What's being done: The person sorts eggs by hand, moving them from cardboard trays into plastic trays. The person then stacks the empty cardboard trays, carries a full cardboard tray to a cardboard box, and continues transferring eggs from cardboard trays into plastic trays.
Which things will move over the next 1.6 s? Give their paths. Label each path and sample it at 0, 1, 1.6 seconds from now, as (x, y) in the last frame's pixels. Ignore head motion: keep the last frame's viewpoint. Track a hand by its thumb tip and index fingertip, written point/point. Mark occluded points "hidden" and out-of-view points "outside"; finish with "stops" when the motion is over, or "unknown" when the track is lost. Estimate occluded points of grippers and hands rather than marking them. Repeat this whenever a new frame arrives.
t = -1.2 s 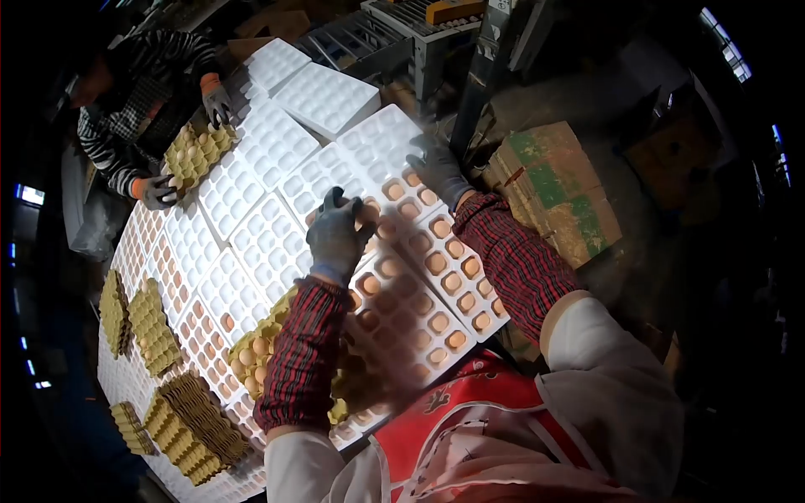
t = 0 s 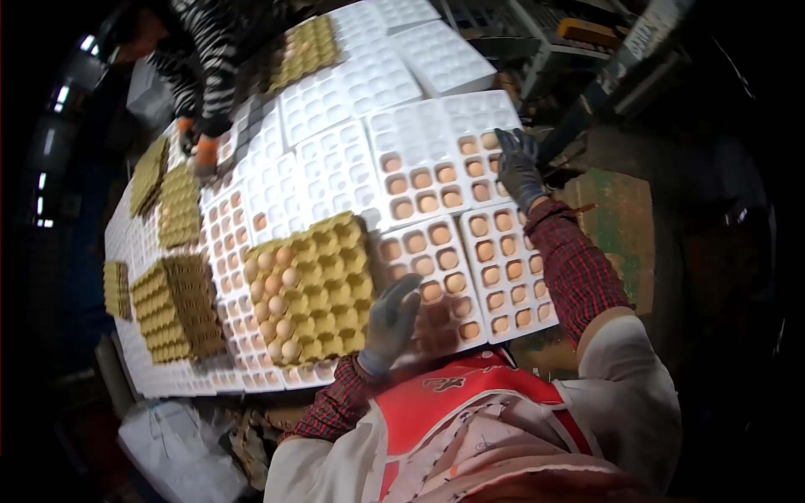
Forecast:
handful of brown eggs: (282, 340) (246, 348) (248, 319)
handful of brown eggs: (286, 263) (268, 268) (242, 266)
left hand: (415, 295)/(417, 279) (265, 346)/(260, 330) (261, 332)/(257, 307)
right hand: (500, 157)/(497, 136) (278, 265)/(276, 251) (263, 271)/(252, 268)

